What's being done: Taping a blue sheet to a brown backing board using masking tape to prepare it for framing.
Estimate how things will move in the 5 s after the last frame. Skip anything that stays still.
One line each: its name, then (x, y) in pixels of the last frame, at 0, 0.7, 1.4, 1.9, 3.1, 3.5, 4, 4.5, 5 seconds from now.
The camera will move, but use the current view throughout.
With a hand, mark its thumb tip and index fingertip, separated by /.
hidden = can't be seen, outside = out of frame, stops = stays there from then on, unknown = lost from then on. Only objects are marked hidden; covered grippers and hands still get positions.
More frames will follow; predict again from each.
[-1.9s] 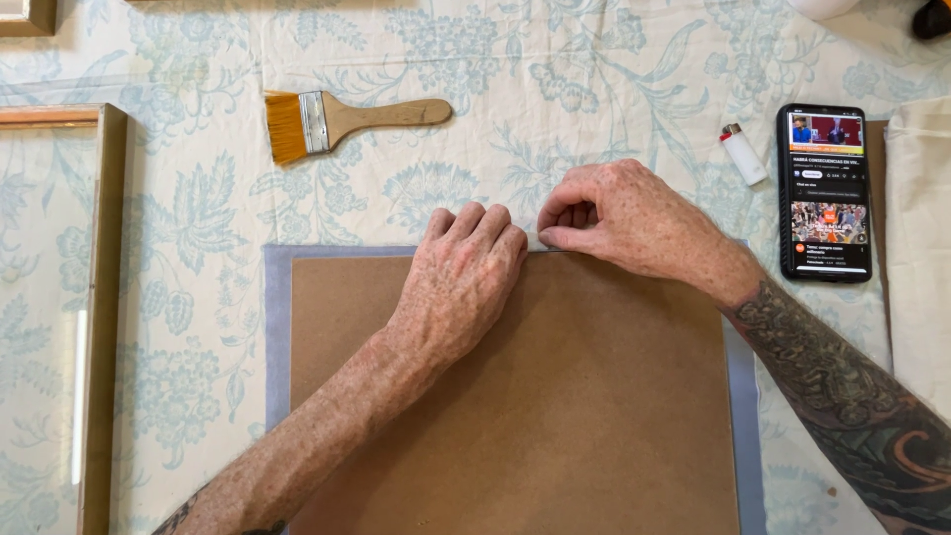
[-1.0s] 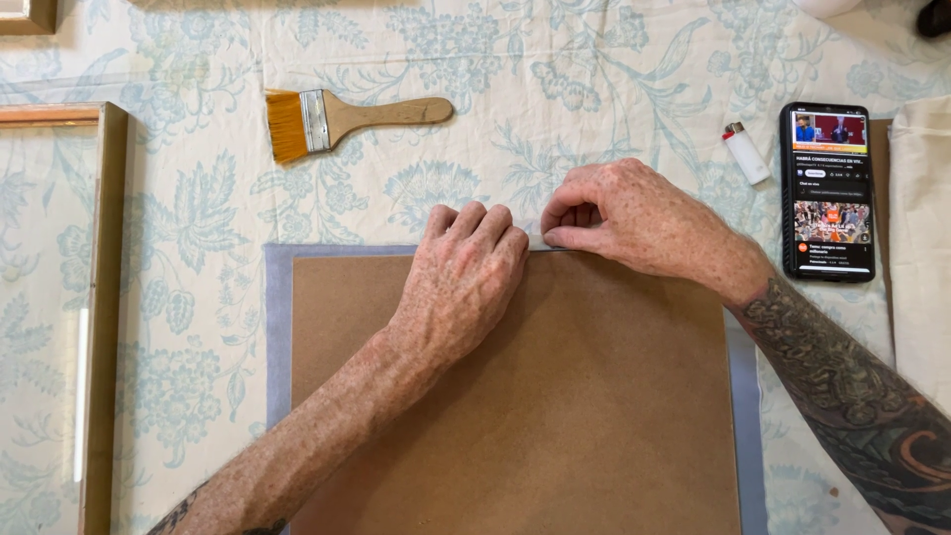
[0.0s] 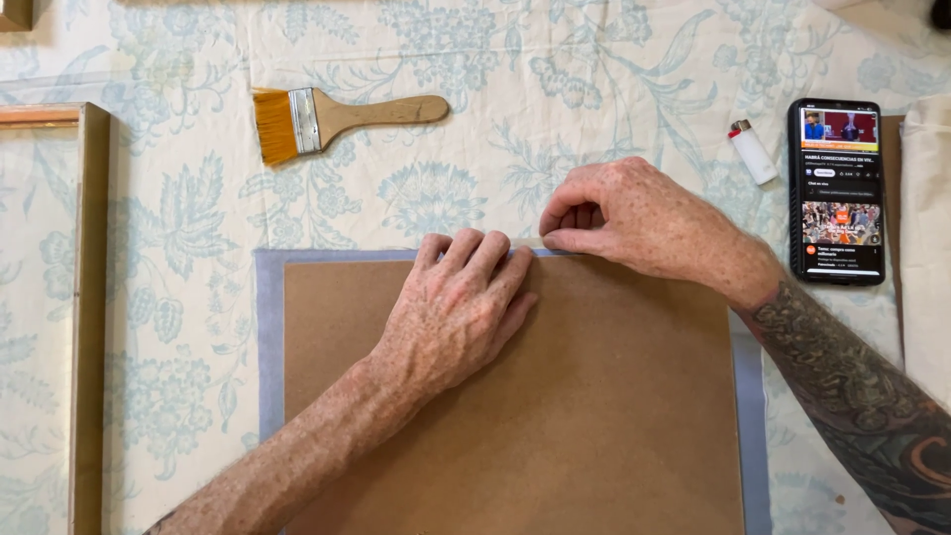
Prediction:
left hand: (532, 290)/(524, 259) (531, 286)/(512, 267) (530, 287)/(518, 258) (528, 293)/(525, 258) (517, 248)/(515, 244) (516, 242)/(512, 238) (509, 242)/(516, 232) (517, 252)/(515, 244) (520, 249)/(514, 242)
right hand: (548, 240)/(546, 239) (548, 249)/(550, 259) (546, 240)/(552, 248) (551, 247)/(555, 254) (539, 252)/(538, 244) (547, 248)/(547, 242) stops

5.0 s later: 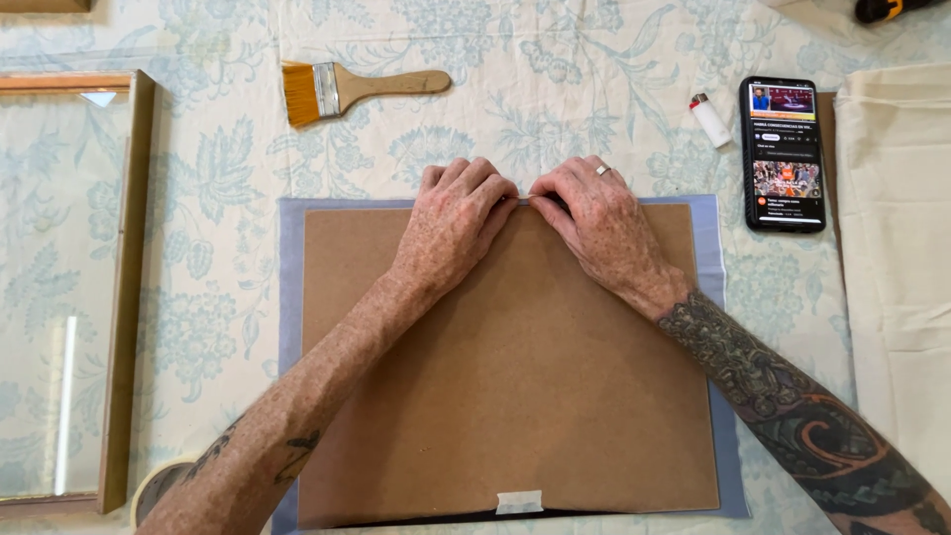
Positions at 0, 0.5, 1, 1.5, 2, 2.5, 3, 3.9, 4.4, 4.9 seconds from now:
short masking tape tab: (525, 196) (524, 199) (528, 203) (524, 207) (527, 214) (525, 218) (523, 220) (522, 223) (523, 227) (532, 227)
left hand: (514, 205)/(508, 198) (515, 205)/(509, 200) (516, 206)/(506, 211) (517, 206)/(506, 205) (510, 214)/(504, 220) (508, 218)/(504, 225) (512, 217)/(503, 227) (510, 225)/(506, 228) (510, 277)/(502, 236) (529, 313)/(519, 228)
right hand: (534, 197)/(536, 196) (535, 198)/(539, 196) (535, 204)/(536, 194) (538, 204)/(538, 200) (536, 210)/(538, 205) (537, 211)/(539, 211) (536, 214)/(534, 213) (543, 219)/(535, 218) (549, 244)/(540, 234) (552, 248)/(546, 233)

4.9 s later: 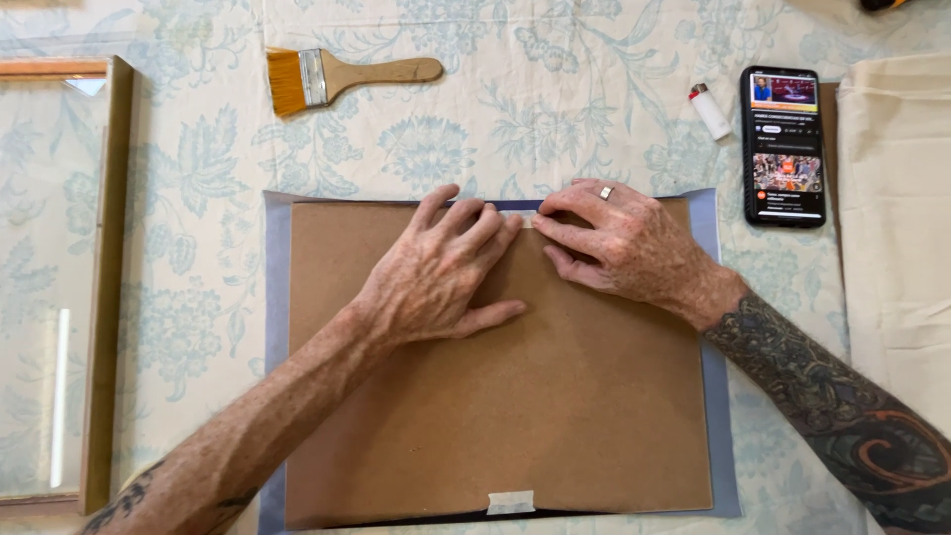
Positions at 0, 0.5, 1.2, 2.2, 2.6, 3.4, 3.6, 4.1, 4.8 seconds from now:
short masking tape tab: (525, 220) (521, 220) (523, 223) (515, 242) (515, 242) (515, 242) (515, 242) (512, 232) (529, 226)
left hand: (522, 308)/(512, 220) (514, 282)/(503, 216) (521, 281)/(512, 213) outside outside outside/(534, 531) outside/(534, 522) outside/(522, 504) outside/(521, 515)
right hand: (545, 241)/(539, 225) (545, 243)/(539, 226) (547, 246)/(529, 220) (580, 236)/(554, 200) (556, 232)/(526, 198) (540, 234)/(508, 194) (543, 217)/(507, 169) (526, 214)/(509, 191) (539, 196)/(516, 191)

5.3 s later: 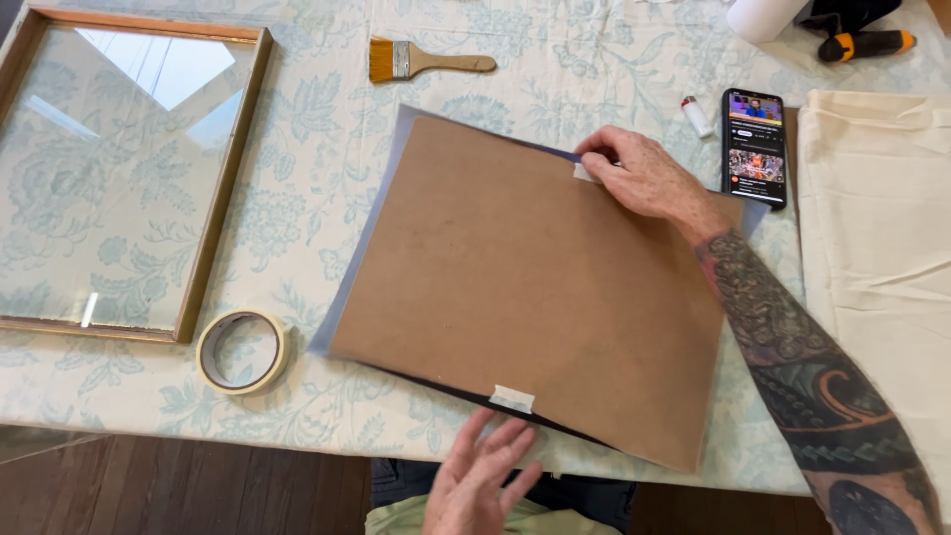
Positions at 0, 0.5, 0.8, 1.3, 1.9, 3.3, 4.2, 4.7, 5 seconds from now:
brown backing board with blue sheet: (538, 293) (549, 224) (523, 273) (511, 265) (517, 253) stops
short masking tape tab: (584, 172) (689, 203) (640, 272) (622, 281) (625, 274) stops
left hand: (505, 447)/(490, 408) (416, 255)/(401, 211) (427, 261)/(401, 234) (423, 256)/(381, 222) (567, 119)/(567, 109) (582, 101)/(597, 63) (411, 129)/(409, 111) (411, 233)/(387, 198) (402, 214)/(384, 192)
right hand: (591, 156)/(579, 160) (706, 202)/(695, 180) (652, 277)/(654, 251) (634, 286)/(643, 261) (641, 165)/(657, 150) (669, 89)/(666, 72) (627, 129)/(644, 94) (634, 238)/(644, 213) (651, 228)/(652, 211)

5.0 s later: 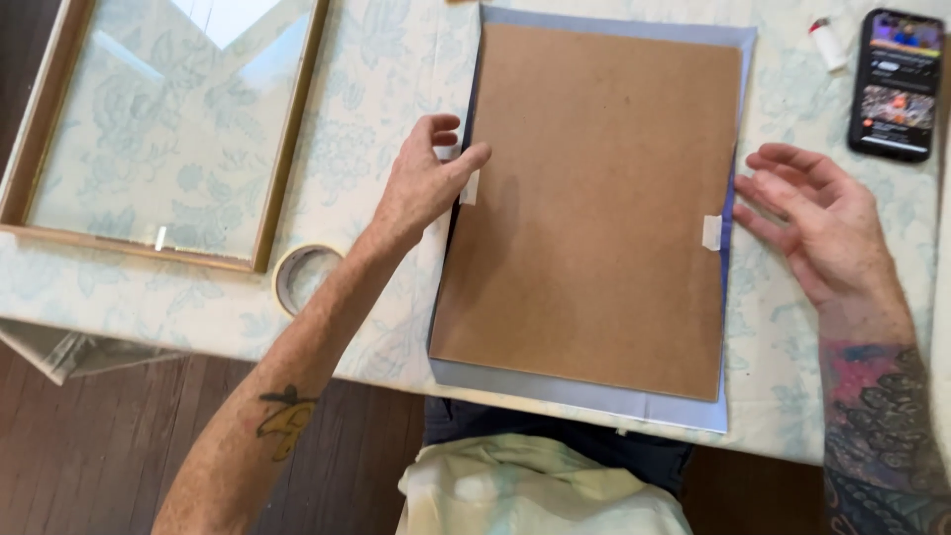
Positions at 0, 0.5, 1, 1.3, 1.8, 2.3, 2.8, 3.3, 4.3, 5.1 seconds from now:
left hand: (484, 144)/(460, 120) (446, 280)/(440, 265) (449, 300)/(442, 297) (440, 298)/(437, 300) (456, 330)/(439, 318) (439, 322)/(434, 326) (441, 341)/(432, 328) (435, 337)/(431, 325) (449, 342)/(436, 324) (439, 345)/(429, 342)
right hand: (767, 171)/(769, 152) (780, 266)/(794, 230) (638, 443)/(660, 445) (723, 391)/(763, 380) (699, 375)/(748, 355) (698, 377)/(747, 352) (726, 395)/(774, 363) (704, 381)/(758, 354) (733, 387)/(758, 361) (732, 394)/(735, 391)

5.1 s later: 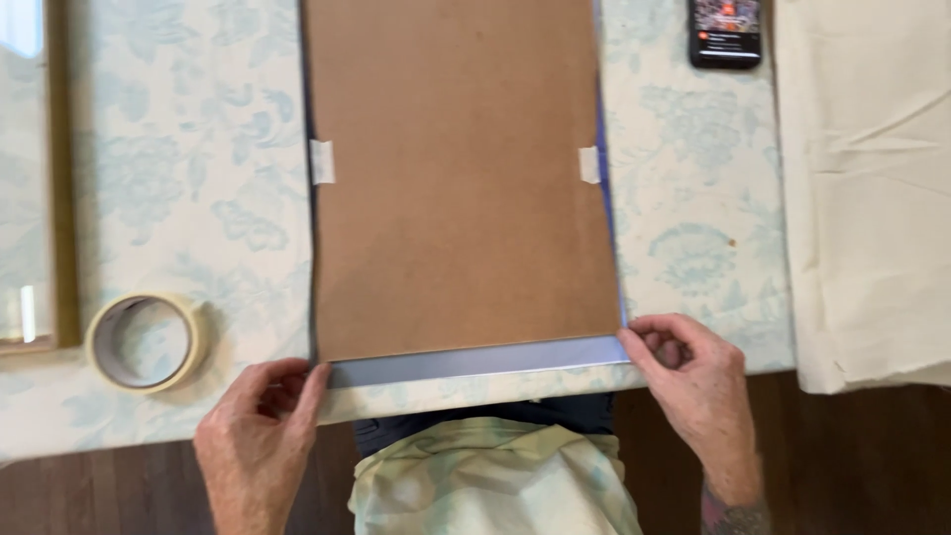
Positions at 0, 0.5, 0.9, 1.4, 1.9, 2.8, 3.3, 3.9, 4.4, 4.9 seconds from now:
roll of masking tape: (147, 340) (147, 340) (147, 340) (188, 377) (208, 371) (213, 371) (211, 387) (179, 414) (147, 334) (160, 339)
small strip of masking tape: hidden hidden hidden hidden (296, 334) (338, 335) (344, 336) (295, 382) (519, 436) (489, 428)
left hand: (320, 372)/(308, 371) (325, 374)/(316, 371) (226, 366)/(175, 335) (255, 396)/(230, 364) (272, 377)/(262, 311) (301, 355)/(314, 330) (303, 342)/(314, 335) (272, 344)/(283, 342) (240, 315)/(220, 277) (481, 454)/(462, 410)
right hand: (626, 340)/(629, 335) (623, 340)/(627, 337) (520, 338)/(529, 330) (247, 356)/(233, 314) (318, 322)/(326, 303) (305, 355)/(308, 295) (317, 348)/(322, 325) (290, 387)/(294, 379) (511, 452)/(515, 421) (500, 438)/(498, 421)

